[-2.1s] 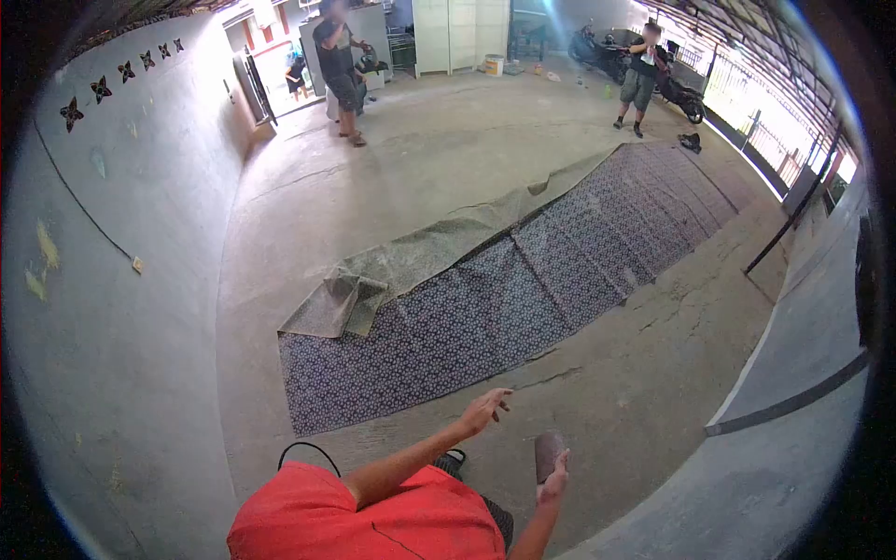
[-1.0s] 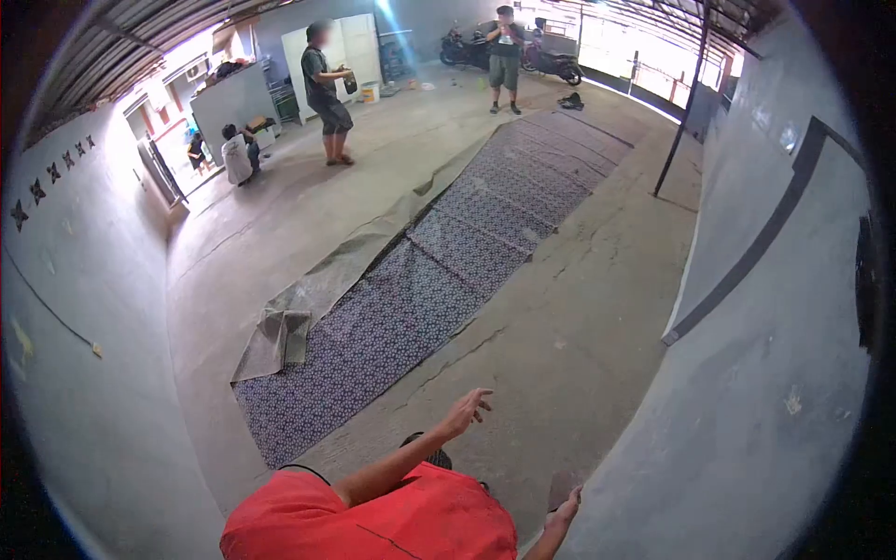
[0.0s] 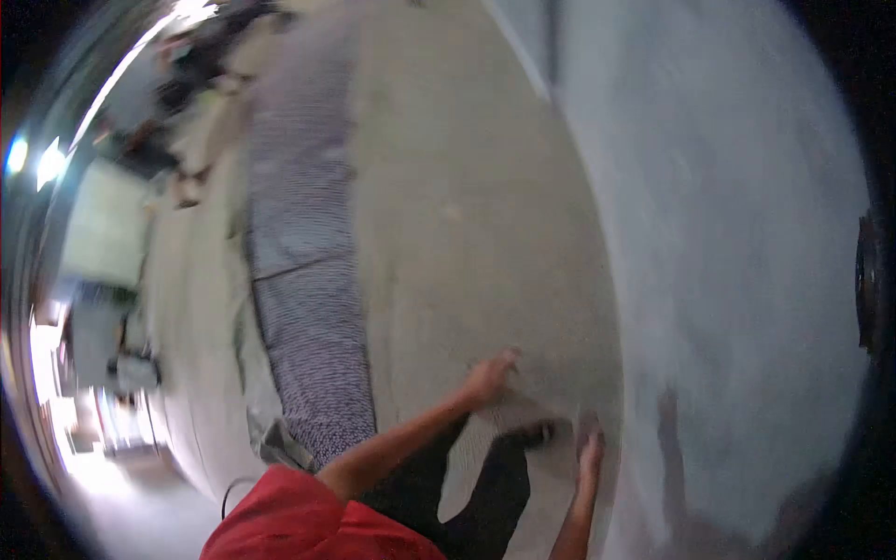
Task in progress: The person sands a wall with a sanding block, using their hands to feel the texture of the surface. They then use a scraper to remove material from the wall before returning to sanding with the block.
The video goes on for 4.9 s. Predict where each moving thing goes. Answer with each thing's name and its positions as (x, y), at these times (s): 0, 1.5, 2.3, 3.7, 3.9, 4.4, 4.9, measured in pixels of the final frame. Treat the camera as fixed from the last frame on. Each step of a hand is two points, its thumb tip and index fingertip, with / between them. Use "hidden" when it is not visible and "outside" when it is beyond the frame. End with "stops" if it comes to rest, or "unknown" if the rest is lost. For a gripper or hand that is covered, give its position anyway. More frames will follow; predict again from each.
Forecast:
brown sandpaper sheet: (588, 431) (661, 316) hidden (630, 324) (624, 361) (658, 365) (625, 355)
left hand: (509, 359)/(515, 364) (638, 307)/(650, 296) (626, 293)/(638, 281) (617, 296)/(631, 285) (620, 292)/(632, 283) (623, 286)/(636, 277) (617, 294)/(635, 284)
right hand: (598, 425)/(589, 414) (649, 332)/(653, 316) (670, 357)/(671, 339) (621, 333)/(623, 316) (615, 373)/(621, 355) (652, 374)/(655, 359) (615, 362)/(620, 346)

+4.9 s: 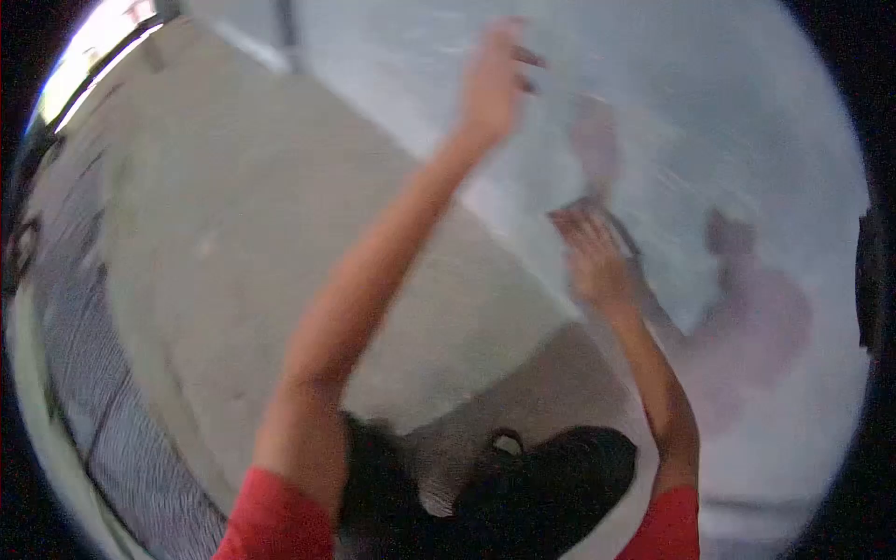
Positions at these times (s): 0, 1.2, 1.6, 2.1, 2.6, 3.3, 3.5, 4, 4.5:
brown sandpaper sheet: (581, 228) (694, 276) (648, 197) (672, 296) (615, 250) (705, 329) (646, 268) (602, 289) (635, 296)
left hand: (509, 35)/(524, 26) (533, 35)/(553, 34) (514, 49)/(536, 52) (524, 32)/(550, 37) (534, 59)/(555, 62) (514, 38)/(541, 39) (519, 51)/(541, 51) (520, 37)/(545, 35) (507, 55)/(528, 51)
right hand: (572, 257)/(562, 220) (667, 304)/(668, 267) (631, 226)/(625, 191) (648, 317)/(647, 286) (604, 271)/(597, 244) (687, 349)/(687, 325) (630, 285)/(623, 265) (584, 314)/(581, 285) (624, 310)/(614, 288)

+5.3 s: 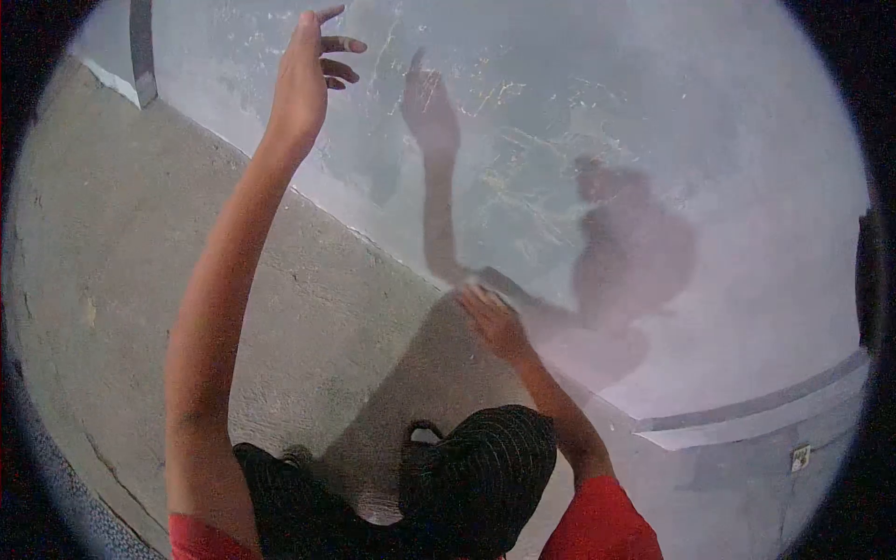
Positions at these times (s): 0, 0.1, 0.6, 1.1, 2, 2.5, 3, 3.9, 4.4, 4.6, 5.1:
brown sandpaper sheet: (477, 294) (536, 307) (421, 198) (533, 270) (494, 230) (482, 202) (498, 235) (455, 225) (522, 191) (445, 159) (600, 204)
left hand: (312, 16)/(344, 13) (310, 24)/(345, 17) (318, 29)/(349, 24) (305, 26)/(339, 20) (314, 24)/(347, 16) (352, 47)/(380, 44) (312, 1)/outside (317, 10)/(355, 4) (320, 25)/(353, 22) (326, 28)/(358, 26) (306, 1)/outside
right hand: (473, 321)/(464, 295) (526, 337)/(520, 311) (406, 214)/(395, 196) (525, 296)/(515, 274) (481, 249)/(471, 219) (469, 215)/(453, 195) (484, 252)/(474, 226) (442, 243)/(433, 217) (516, 212)/(492, 185) (429, 177)/(416, 156) (588, 223)/(576, 194)

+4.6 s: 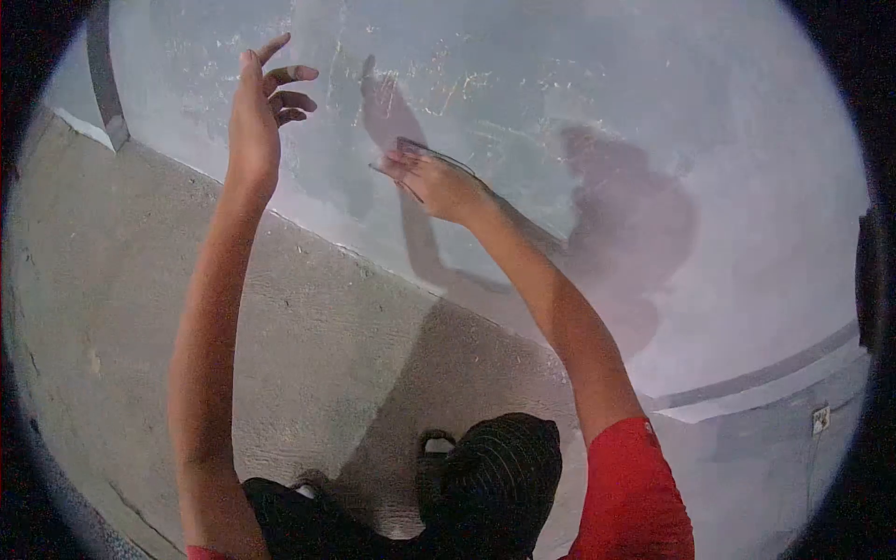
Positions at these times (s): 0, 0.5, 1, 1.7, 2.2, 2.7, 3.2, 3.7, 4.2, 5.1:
brown sandpaper sheet: (416, 165) (589, 194) (426, 145) (543, 161) (430, 129) (564, 132) (370, 104) (500, 152) (316, 143) (365, 205)
left hand: (250, 55)/(292, 42) (218, 34)/(273, 15) (217, 54)/(265, 35) (223, 51)/(274, 34) (217, 30)/(280, 16) (229, 53)/(279, 36) (202, 38)/(262, 19) (215, 63)/(265, 42) (178, 58)/(239, 30) (222, 46)/(271, 26)
right hand: (402, 186)/(384, 166) (578, 216)/(561, 186) (423, 167)/(404, 145) (543, 178)/(511, 154) (417, 161)/(395, 131) (559, 160)/(535, 127) (353, 128)/(337, 107) (493, 176)/(467, 150) (285, 170)/(279, 160) (352, 228)/(340, 209)

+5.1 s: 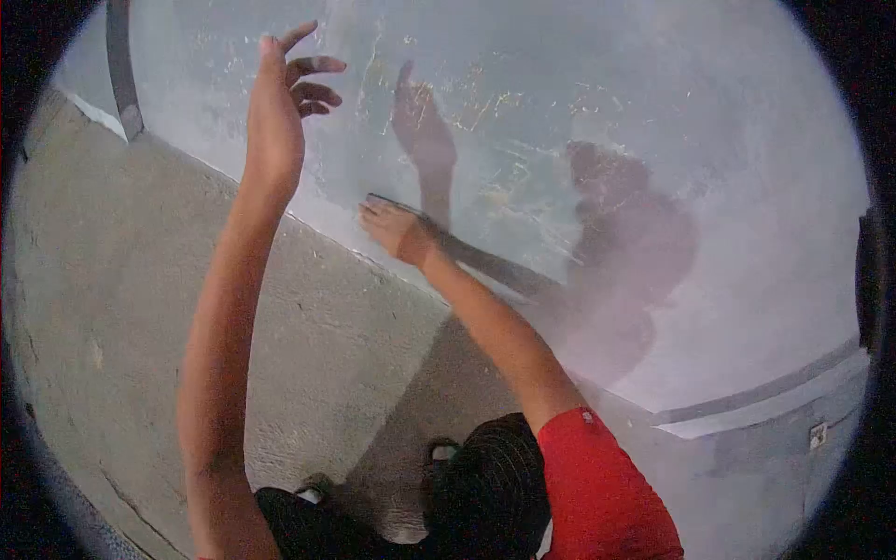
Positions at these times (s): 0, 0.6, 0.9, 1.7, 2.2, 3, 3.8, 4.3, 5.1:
brown sandpaper sheet: (388, 214) (689, 273) (618, 210) (591, 214) (489, 274) (506, 255) (582, 151) (656, 144) (464, 149)
left hand: (272, 42)/(318, 28) (385, 107)/(404, 99) (408, 90)/(413, 79) (556, 92)/(563, 88) (572, 83)/(577, 82) (538, 65)/(535, 56) (531, 38)/(531, 24) (456, 23)/(453, 14) (460, 7)/outside
right hand: (374, 236)/(362, 218) (676, 253)/(703, 252) (588, 198)/(629, 183) (559, 223)/(566, 190) (486, 305)/(468, 292) (495, 289)/(486, 258) (557, 178)/(577, 126) (617, 121)/(658, 116) (445, 163)/(440, 141)

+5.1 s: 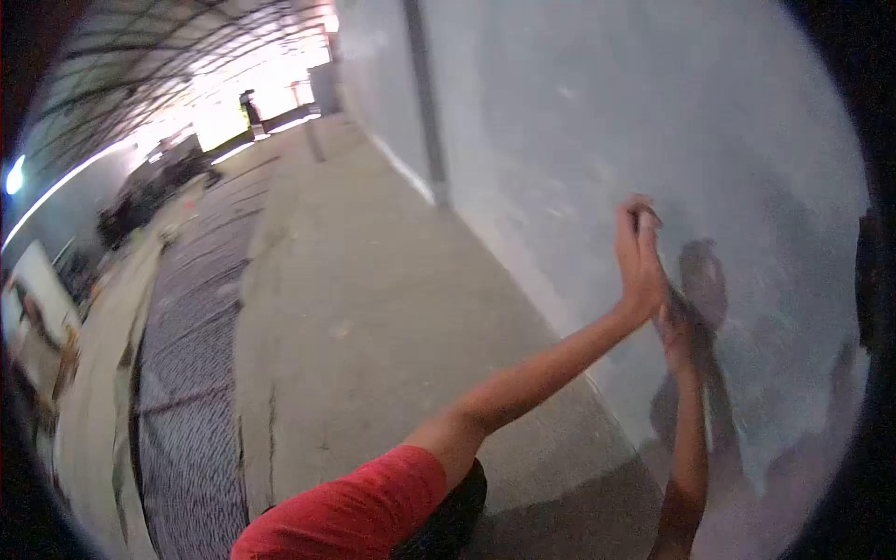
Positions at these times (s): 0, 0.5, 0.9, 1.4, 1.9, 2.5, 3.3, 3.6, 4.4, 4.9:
brown sandpaper sheet: (673, 311) hidden (766, 254) (844, 309) hidden (662, 284) (748, 391) hidden hidden hidden
left hand: (644, 212)/(646, 201) (682, 235)/(685, 222) (601, 193)/(605, 179) (675, 226)/(675, 197) (703, 296)/(697, 259) (522, 261)/(513, 244) (706, 339)/(708, 299) (636, 317)/(628, 284) (651, 290)/(648, 247) (626, 372)/(641, 337)

